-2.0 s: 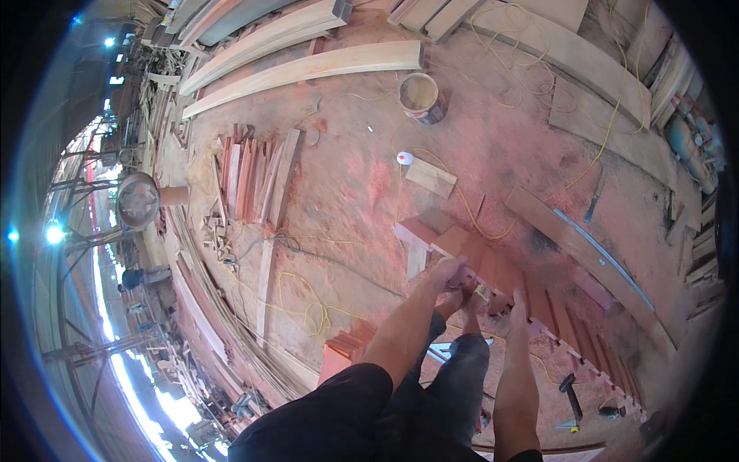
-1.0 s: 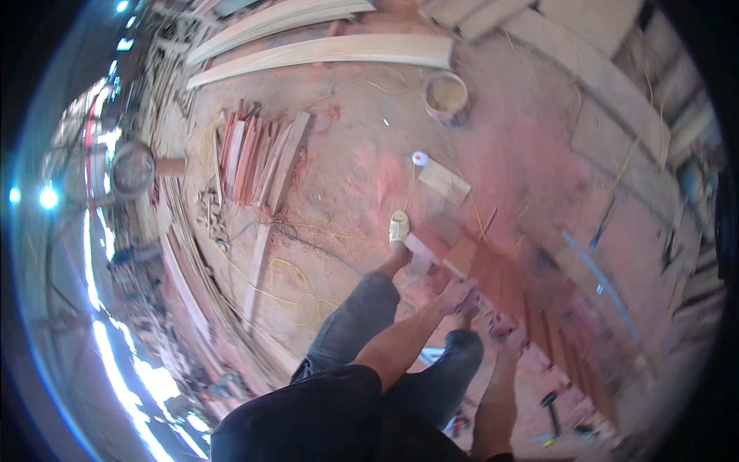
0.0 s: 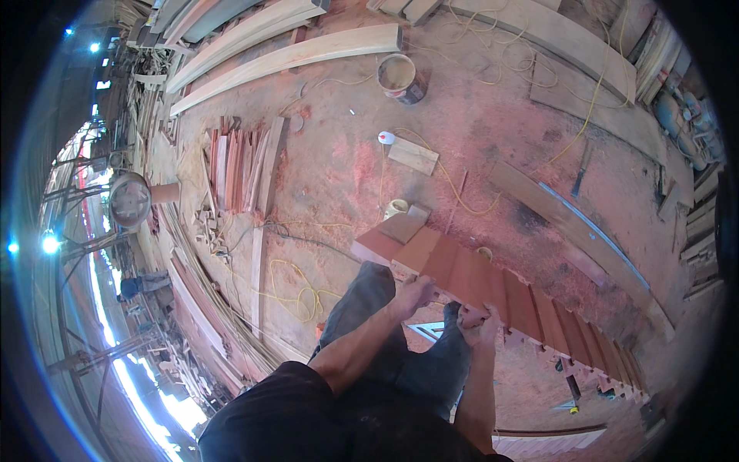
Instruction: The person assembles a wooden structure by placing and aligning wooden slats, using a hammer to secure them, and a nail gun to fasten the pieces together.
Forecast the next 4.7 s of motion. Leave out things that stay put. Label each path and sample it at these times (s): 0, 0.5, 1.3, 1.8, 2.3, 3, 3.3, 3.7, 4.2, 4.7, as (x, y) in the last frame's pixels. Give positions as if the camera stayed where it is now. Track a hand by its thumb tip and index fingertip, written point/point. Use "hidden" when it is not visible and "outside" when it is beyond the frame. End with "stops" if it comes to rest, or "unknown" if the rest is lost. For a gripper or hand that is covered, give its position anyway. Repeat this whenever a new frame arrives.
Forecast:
reddish wooden slat assembly: (502, 298) (501, 296) (513, 297) (523, 299) (515, 295) (561, 310) (556, 303) (556, 305) (567, 314) (573, 305)
left hand: (430, 277)/(432, 280) (429, 273)/(432, 278) (411, 306)/(400, 290) (336, 275)/(337, 260) (441, 277)/(442, 256) (511, 316)/(526, 310) (516, 310)/(515, 290) (541, 311)/(530, 290) (554, 332)/(563, 305) (543, 314)/(547, 292)
right hand: (488, 301)/(475, 296) (486, 296)/(470, 298) (449, 297)/(472, 279) (456, 298)/(484, 288) (443, 289)/(462, 276) (403, 404)/(404, 398) (401, 404)/(402, 398) (445, 424)/(446, 420) outside unknown

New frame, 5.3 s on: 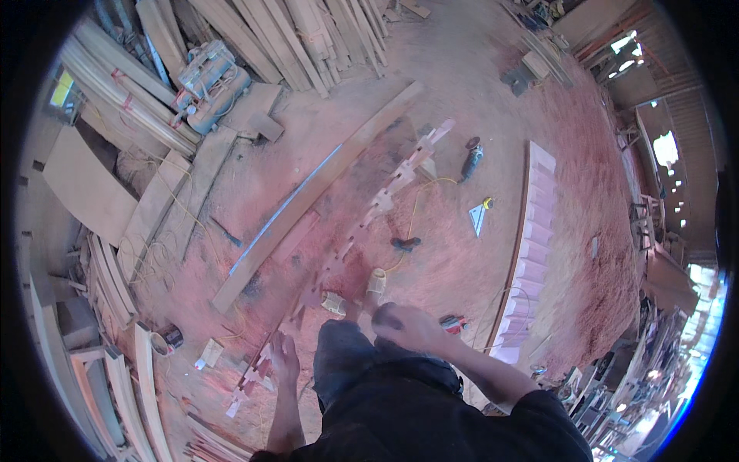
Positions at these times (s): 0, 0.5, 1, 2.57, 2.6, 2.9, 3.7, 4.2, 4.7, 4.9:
left hand: (286, 340)/(278, 330) (327, 412)/(326, 406) (333, 377)/(330, 381) (273, 245)/(272, 247) (273, 247)/(272, 248) (276, 241)/(271, 244) (282, 246)/(282, 252) (298, 339)/(304, 339) (403, 397)/(398, 396) (414, 384)/(409, 383)
right hand: (373, 329)/(382, 321) (421, 360)/(432, 359) (423, 312)/(430, 307) (405, 294)/(405, 274) (405, 293)/(406, 273) (407, 292)/(407, 272) (403, 290)/(401, 270) (402, 289)/(400, 279) (418, 297)/(415, 284) (437, 288)/(433, 273)

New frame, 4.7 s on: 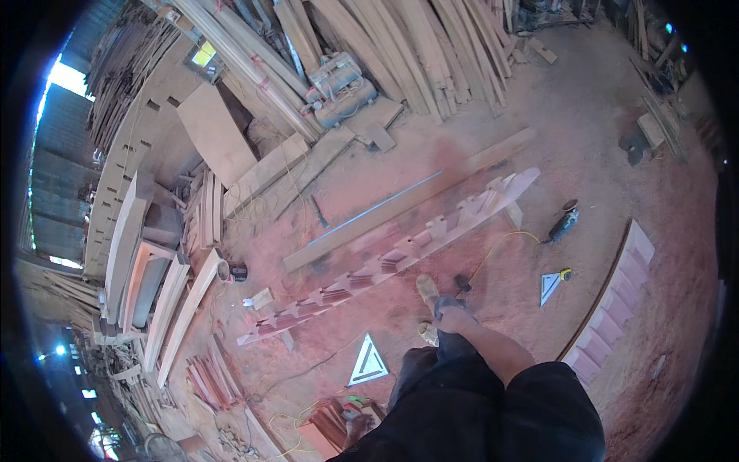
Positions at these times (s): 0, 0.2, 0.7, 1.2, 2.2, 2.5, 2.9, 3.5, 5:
blue nail gun: hidden hidden hidden hidden (440, 394) (440, 394) (440, 394) (440, 394) (476, 391)
small silver strip of nails: hidden hidden hidden hidden (554, 288) (547, 301) (511, 331) hidden hidden
left hand: (373, 411)/(372, 409) (391, 406)/(390, 405) (425, 354)/(425, 354) (523, 288)/(519, 287) (554, 286)/(551, 289) (545, 301)/(545, 304) (507, 333)/(509, 332) (459, 387)/(459, 391) (448, 419)/(455, 409)
right hand: (432, 326)/(439, 316) (455, 327)/(461, 314) (542, 333)/(542, 329) (566, 314)/(564, 316) (557, 290)/(551, 292) (548, 300)/(547, 303) (511, 329)/(512, 330) (518, 329)/(511, 318) (477, 381)/(473, 377)

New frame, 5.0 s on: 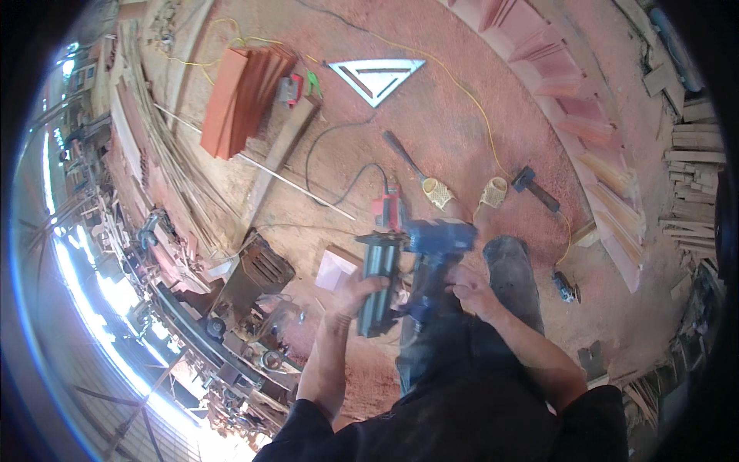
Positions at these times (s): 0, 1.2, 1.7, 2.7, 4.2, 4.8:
blue nail gun: (413, 266) (513, 283) (519, 291) (543, 265) (381, 145) (389, 158)
small silver strip of nails: hidden (380, 356) hidden hidden hidden (296, 114)
left hand: (383, 281)/(395, 274) (415, 337)/(398, 309) (501, 290)/(498, 275) (517, 267)/(510, 238) (310, 118)/(311, 123) (310, 127)/(312, 128)
right hand: (449, 290)/(447, 273) (544, 336)/(542, 331) (515, 339)/(506, 340) (564, 299)/(559, 300) (422, 135)/(421, 143) (478, 183)/(473, 189)

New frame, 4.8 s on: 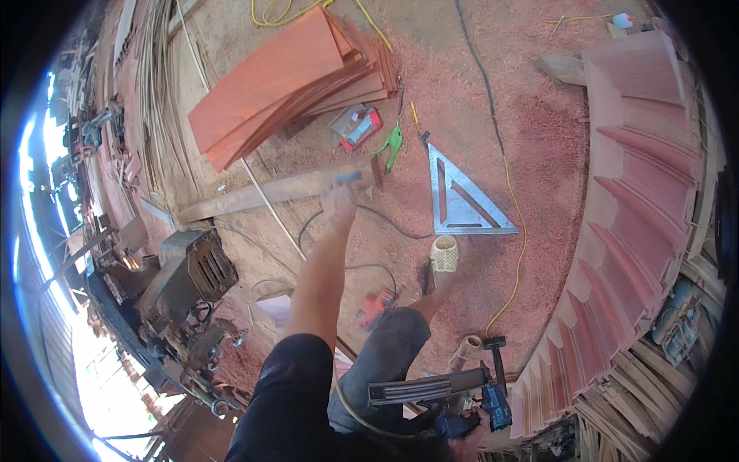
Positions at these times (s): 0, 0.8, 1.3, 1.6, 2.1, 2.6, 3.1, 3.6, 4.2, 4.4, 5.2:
blue nail gun: (450, 402) outside outside outside outside outside outside outside outside outside outside
left hand: (350, 191)/(349, 188) outside outside outside outside outside outside outside outside outside outside
right hand: (481, 410)/(476, 413) outside outside outside outside outside outside outside outside outside outside

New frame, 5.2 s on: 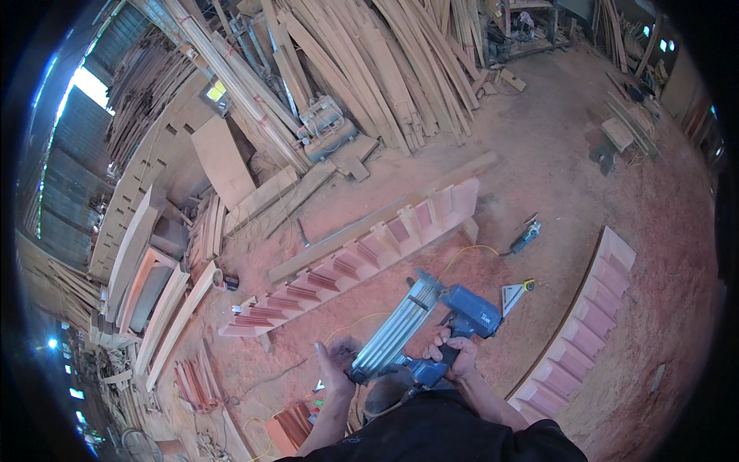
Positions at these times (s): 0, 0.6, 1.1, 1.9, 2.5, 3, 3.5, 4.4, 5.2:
blue nail gun: (427, 328) (424, 329) (408, 325) (398, 285) (403, 240) (412, 167) (432, 203) (438, 212) (438, 211)
left hand: (312, 343)/(349, 336) (291, 341)/(324, 324) (392, 372)/(382, 342) (403, 295)/(389, 285) (414, 243)/(407, 240) (406, 171)/(403, 164) (438, 194)/(435, 201) (443, 199)/(440, 207) (444, 200)/(442, 208)
right hand: (452, 343)/(445, 340) (445, 345)/(439, 342) (401, 330)/(399, 330) (481, 212)/(486, 209) (462, 206)/(456, 200) (463, 206)/(464, 202) (465, 203)/(462, 199) stops

